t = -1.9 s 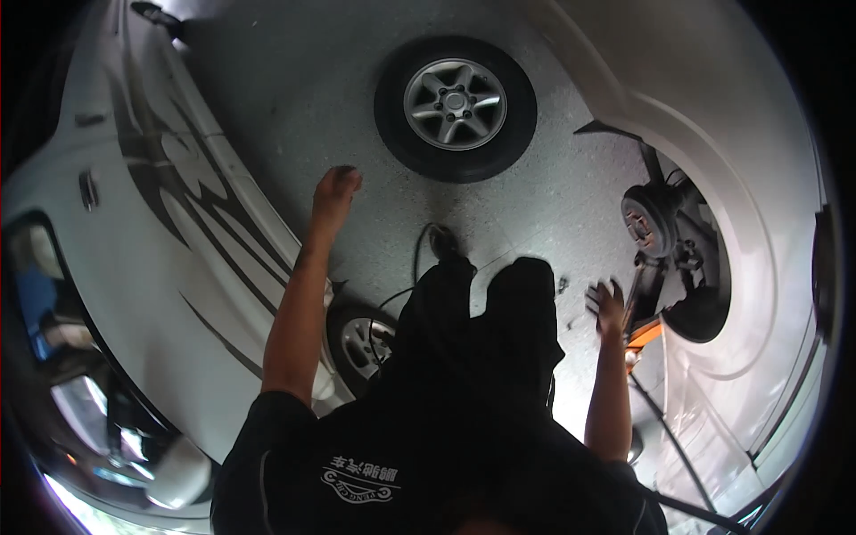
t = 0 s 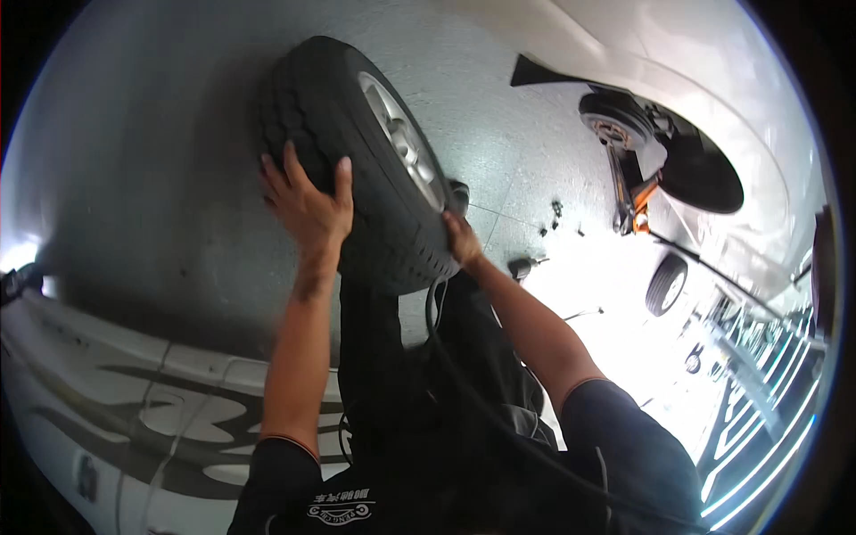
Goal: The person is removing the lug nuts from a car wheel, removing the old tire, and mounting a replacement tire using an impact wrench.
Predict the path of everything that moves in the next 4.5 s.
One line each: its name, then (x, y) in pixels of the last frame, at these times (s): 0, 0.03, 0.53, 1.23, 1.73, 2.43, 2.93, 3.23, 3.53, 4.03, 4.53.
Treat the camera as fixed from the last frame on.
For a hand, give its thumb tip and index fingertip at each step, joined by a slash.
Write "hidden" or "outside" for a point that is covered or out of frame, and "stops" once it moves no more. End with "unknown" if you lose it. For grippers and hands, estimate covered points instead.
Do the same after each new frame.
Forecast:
car wheel with silver alloy rim: (364, 163) (384, 160) (496, 204) (605, 188) (598, 156) (563, 126) (567, 139) (583, 135) (579, 120) (570, 130) (569, 113)
left hand: (350, 155)/(296, 131) (367, 164)/(314, 136) (443, 268)/(418, 229) (612, 205)/(604, 160) (642, 153)/(645, 121) (596, 161)/(576, 138) (599, 153)/(591, 144) (623, 150)/(614, 140) (619, 127)/(614, 120) (613, 118)/(601, 108) (603, 110)/(581, 111)
right hand: (449, 213)/(446, 195) (446, 228)/(444, 209) (557, 211)/(555, 224) (647, 211)/(643, 203) (670, 186)/(668, 175) (569, 188)/(562, 174) (562, 189)/(555, 177) (563, 171)/(557, 159) (571, 166)/(565, 153) (582, 169)/(578, 154) (605, 166)/(602, 150)

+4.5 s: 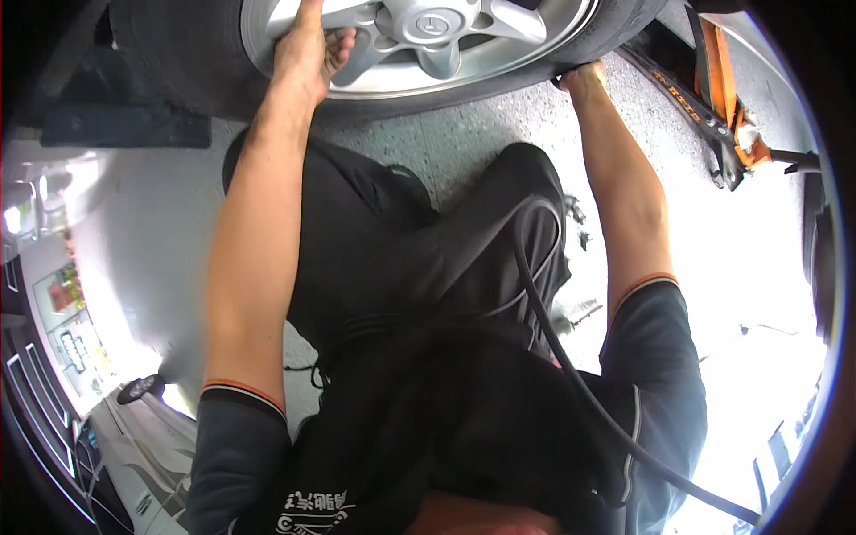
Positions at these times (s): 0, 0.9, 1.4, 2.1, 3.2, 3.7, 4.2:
car wheel with silver alloy rim: (428, 24) outside outside (440, 3) outside (421, 14) outside
metal lug nut: hidden hidden hidden hidden hidden (588, 247) (502, 15)
left hand: outside/(341, 20) (256, 39)/(234, 58) (160, 34)/(114, 51) (245, 22)/(141, 32) (160, 8)/(137, 22) (147, 32)/(125, 44) (161, 19)/(137, 30)
right hand: (615, 56)/(589, 31) (628, 56)/(591, 33) (616, 52)/(586, 32) (611, 67)/(595, 59) unknown

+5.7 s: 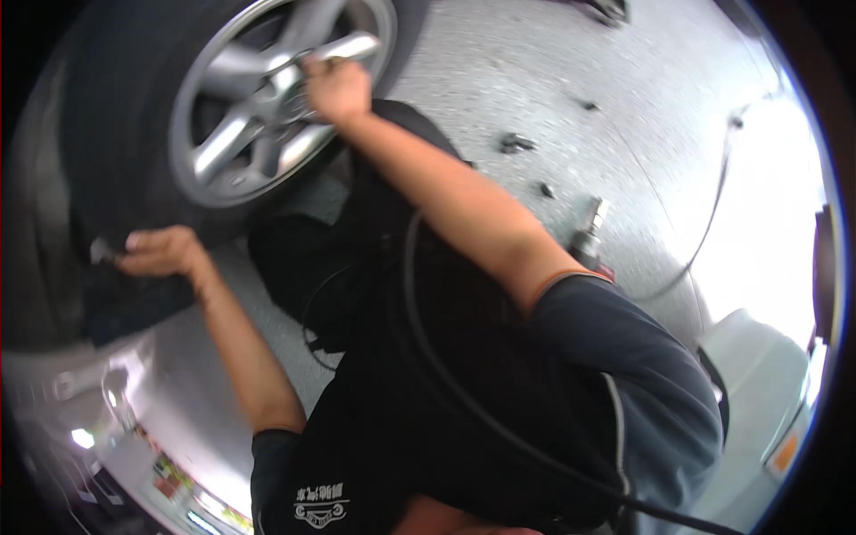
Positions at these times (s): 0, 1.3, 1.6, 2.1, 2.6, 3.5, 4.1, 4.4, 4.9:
car wheel with silver alloy rim: (274, 87) (280, 104) (274, 99) (257, 104) (226, 127) (213, 154) (211, 129) (276, 128) (273, 100)
metal lug nut: hidden (504, 109) (330, 77) (316, 122) (332, 108) (333, 100) (330, 109) (327, 110) (321, 114)
left hand: (131, 234)/(114, 249) (136, 242)/(112, 256) (142, 234)/(118, 249) (143, 231)/(117, 249) (148, 224)/(118, 247) (160, 210)/(127, 239) (143, 212)/(116, 230) (141, 231)/(117, 251) (146, 237)/(121, 254)
right hand: (319, 59)/(323, 78) (496, 110)/(505, 107) (344, 75)/(353, 70) (324, 107)/(330, 104) (344, 90)/(336, 98) (344, 84)/(332, 87) (323, 92)/(313, 92) (412, 38)/(418, 49) (529, 154)/(535, 144)

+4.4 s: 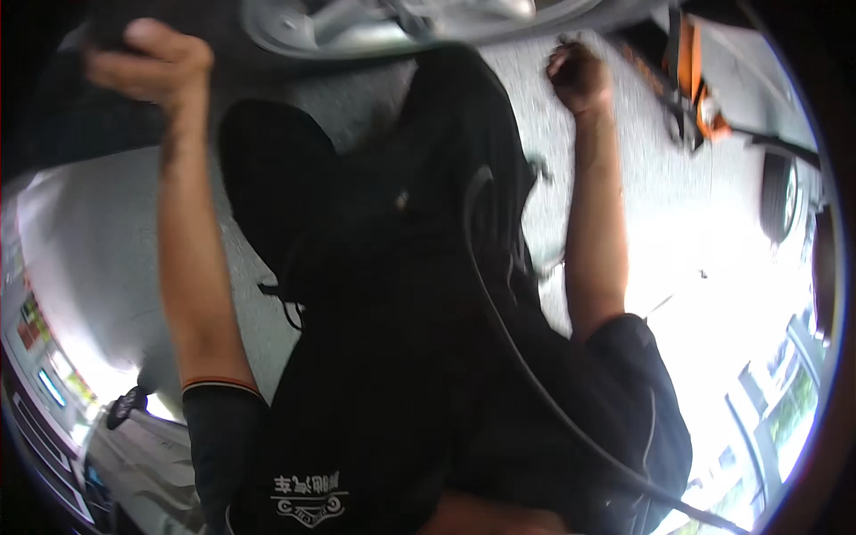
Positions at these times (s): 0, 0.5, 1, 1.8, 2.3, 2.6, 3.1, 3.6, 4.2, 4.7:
car wheel with silver alloy rim: (421, 13) outside outside outside outside outside outside outside outside outside
metal lug nut: hidden (552, 193) (503, 33) (471, 17) (471, 17) (510, 37) (511, 12) (496, 40) hidden hidden
metal lug nut: hidden hidden hidden hidden hidden hidden hidden hidden (531, 198) outside
left hand: (165, 8)/(115, 21) (169, 18)/(117, 27) (174, 17)/(119, 21) (170, 29)/(120, 31) (175, 24)/(125, 23) outside outside outside (160, 28)/(109, 40) (179, 10)/(121, 19)
right hand: (565, 46)/(562, 59) (546, 190)/(555, 186) (516, 39)/(520, 42) (485, 9)/(462, 19) (485, 20)/(469, 25) (481, 23)/(489, 6) (510, 2)/(501, 6) (528, 46)/(529, 55) (527, 193)/(537, 199) (482, 18)/(497, 20)

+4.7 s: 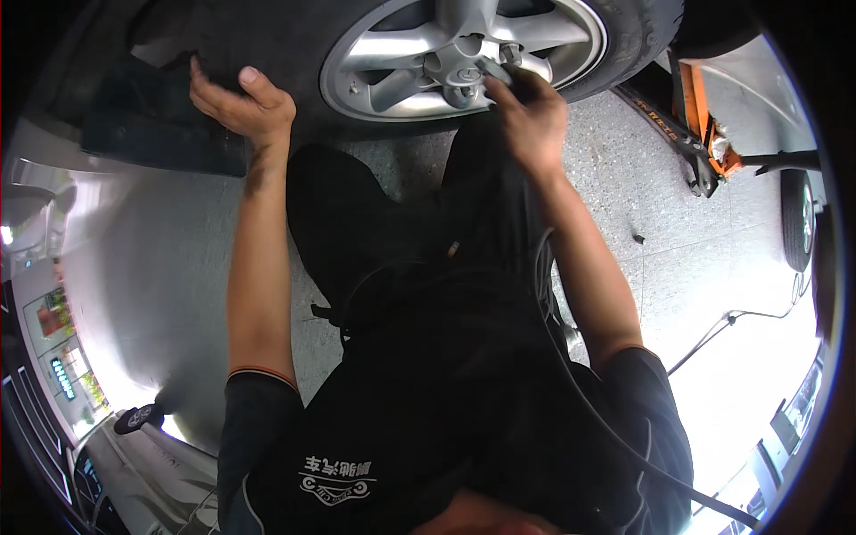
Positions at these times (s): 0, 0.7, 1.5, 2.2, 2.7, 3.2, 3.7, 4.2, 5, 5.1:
car wheel with silver alloy rim: (461, 51) (462, 38) (454, 52) (463, 54) (457, 46) (446, 43) (462, 58) (469, 56) (450, 37) (447, 35)
metal lug nut: (484, 66) (475, 48) stops
metal lug nut: hidden hidden (564, 219) (491, 105) (422, 89) (417, 91) (442, 84) stops
metal lug nut: (638, 239) (638, 239) (638, 239) (638, 239) (638, 239) (638, 239) (638, 239) (632, 221) (426, 67) (429, 67)
left hand: (253, 63)/(198, 58) (258, 65)/(203, 57) (235, 74)/(187, 71) (254, 64)/(199, 58) (261, 64)/(203, 57) (256, 68)/(196, 64) (240, 66)/(192, 66) (238, 72)/(187, 69) (262, 68)/(199, 61) (263, 67)/(201, 60)
right hand: (496, 82)/(508, 83) (501, 51)/(461, 58) (540, 129)/(540, 132) (493, 110)/(498, 101) (446, 88)/(443, 86) (442, 95)/(426, 92) (603, 158)/(611, 157) (613, 209)/(613, 222) (429, 75)/(440, 76) (438, 71)/(436, 76)

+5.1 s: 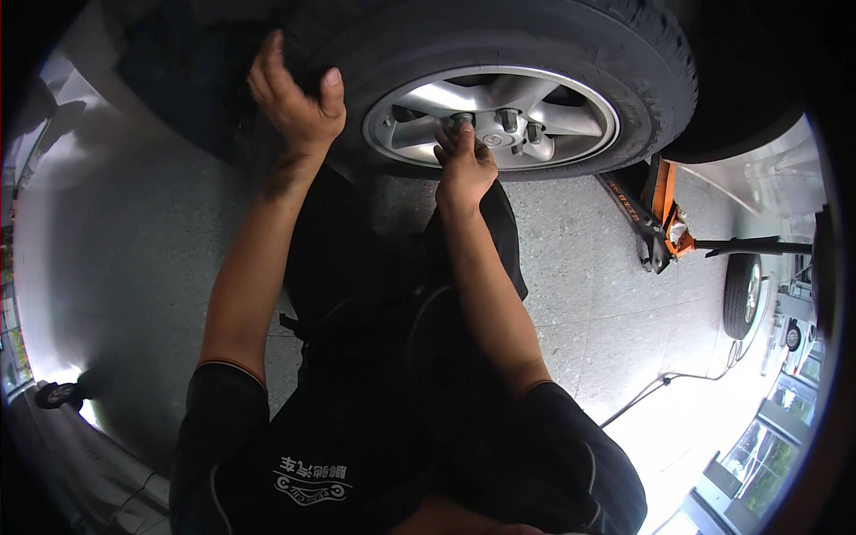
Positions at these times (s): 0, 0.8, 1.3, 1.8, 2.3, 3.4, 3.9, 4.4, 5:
car wheel with silver alloy rim: (491, 100) (488, 103) (445, 102) (491, 108) stops
pneumatic impact wrench: (532, 377) (532, 377) (532, 377) (483, 391) (493, 382) (633, 284) (588, 287) (531, 237) (529, 219)
left hand: (340, 69)/(278, 33) (346, 69)/(282, 32) (299, 82)/(231, 62) (386, 185)/(381, 165) (375, 215)/(378, 209) (573, 189)/(604, 198) (533, 159)/(565, 180) (514, 129)/(523, 146) (531, 153)/(527, 154)
right hand: (465, 126)/(458, 130) (471, 130)/(454, 123) (587, 258)/(575, 255) (489, 416)/(505, 403) (503, 406)/(509, 402) (597, 303)/(601, 285) (571, 309)/(569, 276) (527, 237)/(539, 200) (542, 214)/(541, 191)

